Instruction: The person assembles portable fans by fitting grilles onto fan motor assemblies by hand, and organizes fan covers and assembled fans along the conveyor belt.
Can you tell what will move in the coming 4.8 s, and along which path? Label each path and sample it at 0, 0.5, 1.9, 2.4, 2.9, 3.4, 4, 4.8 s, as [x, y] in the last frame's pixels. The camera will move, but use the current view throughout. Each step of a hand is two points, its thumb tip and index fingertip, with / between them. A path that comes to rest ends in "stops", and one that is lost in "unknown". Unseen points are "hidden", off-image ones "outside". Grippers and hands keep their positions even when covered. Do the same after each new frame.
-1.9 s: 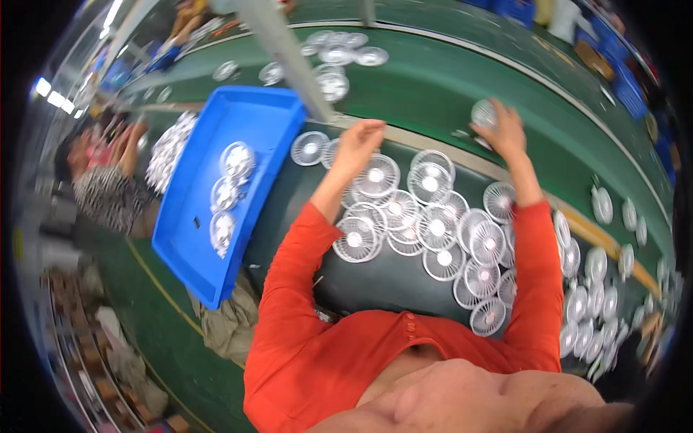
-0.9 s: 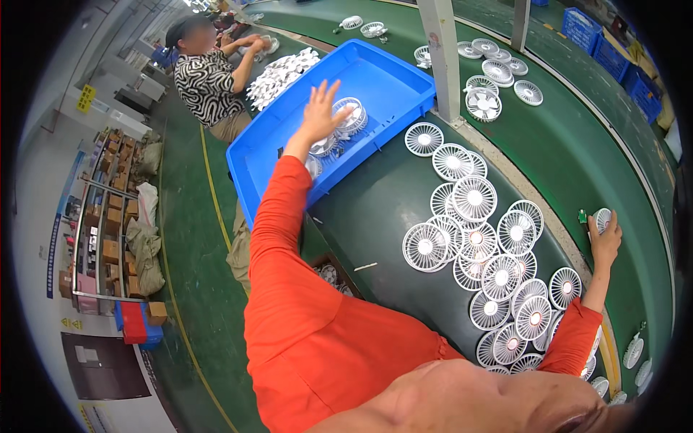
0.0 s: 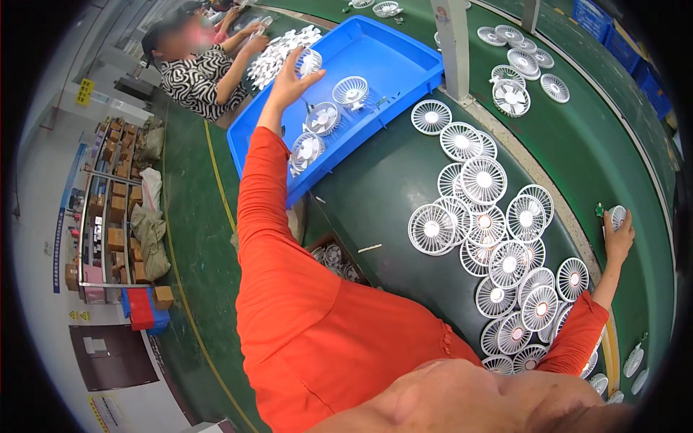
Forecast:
white assembled fan head: [617, 216] [624, 220] [628, 231] [634, 234] [629, 223] [629, 280] stops
white fan motor assembly: [307, 63] [318, 120] [307, 97] [293, 96] stops
white fan motor assembly: [511, 97] [511, 97] [511, 97] [511, 97] [511, 97] [511, 97] [572, 169] [565, 238]
round white fan grille: hidden hidden hidden hidden hidden hidden [611, 165] [555, 217]
left hand: [324, 74]/[299, 48] [326, 151]/[315, 108] [303, 82]/[287, 79] [307, 110]/[307, 103] [280, 124]/[276, 109] [550, 158]/[535, 150] [562, 141]/[555, 137] [529, 172]/[551, 174]
right hand: [608, 214]/[628, 209] [613, 218]/[632, 215] [620, 229]/[639, 232] [627, 234]/[643, 231] [624, 224]/[642, 220] [621, 204]/[637, 193] [608, 171]/[615, 168] [537, 222]/[562, 178]

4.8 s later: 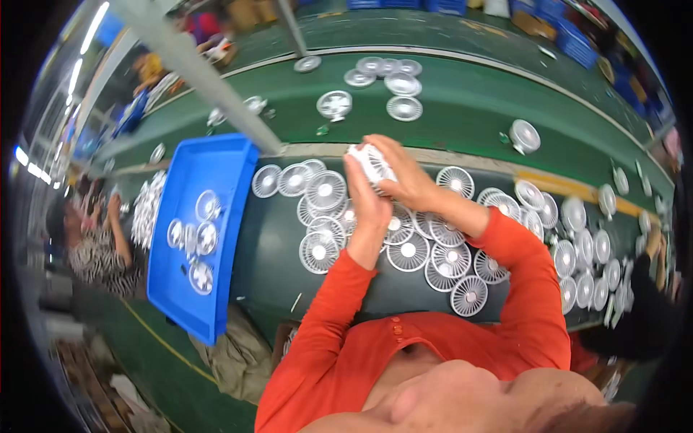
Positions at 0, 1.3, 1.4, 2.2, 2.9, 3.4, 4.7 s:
white fan motor assembly: [368, 171] [550, 136] stops
round white fan grille: [377, 166] [551, 134] stops
white fan motor assembly: [335, 104] [351, 108] [355, 108] [416, 142] [454, 122] [515, 94] [515, 94]
round white fan grille: [404, 107] [430, 110] [434, 107] [433, 141] [457, 120] [516, 93] [516, 93]
bunch of white fan grilles: [395, 75] [395, 75] [395, 75] [395, 75] [395, 75] [457, 88] [483, 91]
left hand: [346, 158]/[366, 143] [341, 102]/[338, 101] [339, 96]/[336, 97] [358, 115]/[377, 114] [384, 152]/[376, 133] [398, 198]/[399, 182] [410, 198]/[410, 181]
right hand: [378, 182]/[372, 138] [422, 123]/[428, 116] [421, 118]/[427, 112] [374, 157]/[382, 114] [419, 131]/[428, 107] [457, 108]/[469, 85] [482, 91]/[482, 79]

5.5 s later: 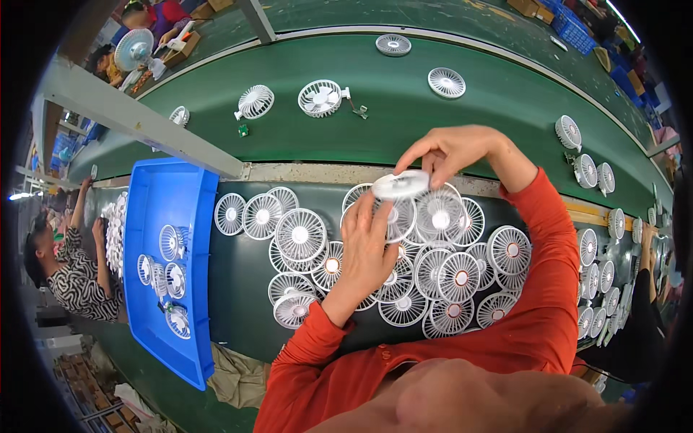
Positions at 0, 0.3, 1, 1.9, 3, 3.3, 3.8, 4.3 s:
bunch of white fan grilles: [401, 186] [451, 244] stops
round white fan grille: [446, 82] [446, 82] [477, 122] [477, 235] [361, 325] [330, 357] [270, 359] [511, 152]
round white fan grille: [393, 44] [409, 45] [434, 178] stops
white fan motor assembly: [321, 97] [321, 97] [321, 97] [379, 117] [376, 281] [351, 316] [296, 319] [507, 151]
left hand: [392, 241]/[387, 199] [405, 250]/[411, 215] [426, 250]/[417, 215] [387, 103]/[386, 92] [400, 187]/[404, 166] [374, 183]/[398, 177] [385, 236]/[351, 210] [383, 178]/[376, 160]
right hand: [432, 187]/[403, 171] [409, 58]/[414, 37] [480, 135]/[489, 128] [497, 221]/[501, 210] [428, 214]/[411, 174] [402, 267]/[393, 186] [396, 217]/[370, 173] [498, 137]/[508, 116]

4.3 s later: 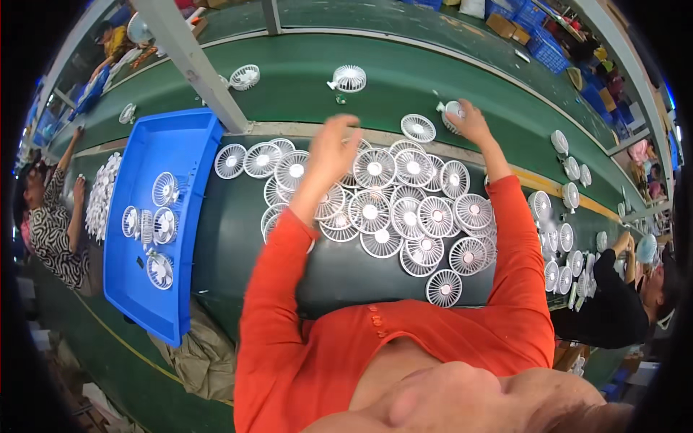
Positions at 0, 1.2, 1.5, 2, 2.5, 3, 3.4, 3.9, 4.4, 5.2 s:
round white fan grille: [455, 115] [509, 146] stops
round white fan grille: [418, 128] [388, 119] [370, 141] [361, 135] [363, 143] [350, 148] [347, 152] [341, 123] [460, 104] [460, 104]
white fan motor assembly: [453, 117] [506, 147] stops
white fan motor assembly: [349, 78] [367, 123] [362, 143] [351, 137] [359, 144] [350, 148] [347, 151] [339, 125] [503, 125] [503, 125]
white fan motor assembly: hidden [243, 95] [243, 95] [243, 95] [243, 95] [243, 95] [243, 95] [243, 95] [292, 89] [329, 127]
round white fan grille: hidden hidden hidden hidden hidden hidden hidden hidden [365, 173] [361, 119]
left hand: [356, 132]/[351, 120] [347, 106]/[377, 106] [340, 121]/[371, 121] [336, 130]/[342, 110] [340, 133]/[347, 116] [323, 129]/[343, 113] [321, 134]/[339, 118] [348, 125]/[340, 111] [286, 94]/[276, 105] [301, 115]/[318, 108]
right hand: [448, 115]/[457, 100] [389, 113]/[389, 96] [362, 161]/[354, 119] [365, 138]/[356, 100] [365, 142]/[356, 106] [354, 173]/[353, 111] [350, 172]/[345, 112] [359, 121]/[347, 106] [377, 153]/[372, 123] [361, 125]/[370, 117]

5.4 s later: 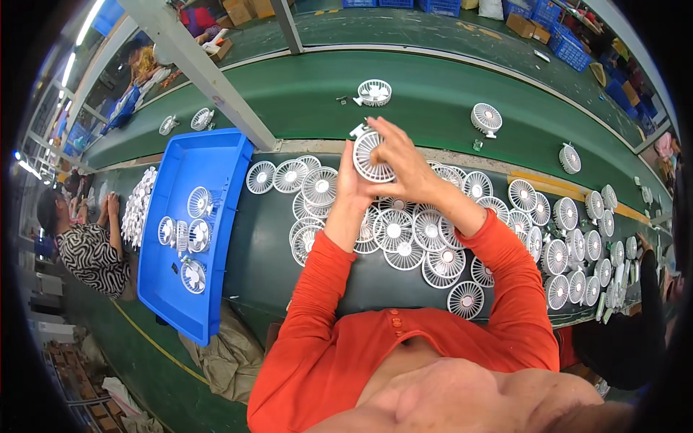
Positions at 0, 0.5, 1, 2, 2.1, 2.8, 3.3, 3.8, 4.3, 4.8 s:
white fan motor assembly: [370, 156] [363, 164] [412, 126] [503, 145] stops
round white fan grille: [376, 157] [378, 152] [419, 125] [505, 143] stops
white fan motor assembly: [375, 92] [375, 92] [375, 92] [416, 125] [412, 137] [390, 164] [416, 169] [412, 171] [366, 160] [473, 125]
round white fan grille: hidden hidden [441, 183] [448, 154] [431, 146] [407, 154] [423, 163] [419, 167] [372, 159] [475, 122]
white fan motor assembly: hidden hidden hidden [225, 119] [225, 119] [225, 119] [225, 119] [225, 119] [225, 119] [260, 111]
left hand: [348, 141]/[374, 132] [377, 148]/[375, 138] [414, 124]/[401, 108] [399, 113]/[391, 102] [404, 121]/[399, 117] [368, 151]/[396, 143] [380, 151]/[402, 147] [366, 167]/[387, 155] [366, 153]/[367, 135] [291, 106]/[279, 94]
right hand: [373, 182]/[382, 161] [385, 162]/[377, 135] [426, 111]/[422, 105] [436, 176]/[438, 129] [424, 169]/[426, 121] [398, 176]/[395, 131] [410, 156]/[402, 141] [386, 209]/[380, 145] [375, 160]/[372, 125] [437, 193]/[433, 157]

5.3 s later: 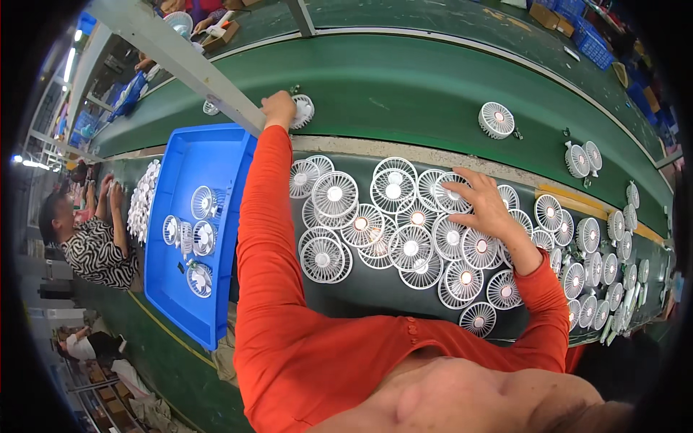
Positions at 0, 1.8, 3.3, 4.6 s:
white fan motor assembly: [299, 110] [443, 186] [509, 128] [509, 128]
round white fan grille: [454, 193] [430, 168] [511, 125] [511, 125]
white fan motor assembly: [211, 106] [211, 106] [211, 106] [343, 110]
round white fan grille: hidden hidden [434, 191] [428, 172]
left hand: [287, 100]/[284, 96] [382, 132]/[408, 135] [296, 93]/[285, 80] [332, 111]/[316, 101]
right hand: [456, 220]/[448, 185] [415, 169]/[414, 136] [436, 210]/[429, 168] [429, 186]/[425, 173]

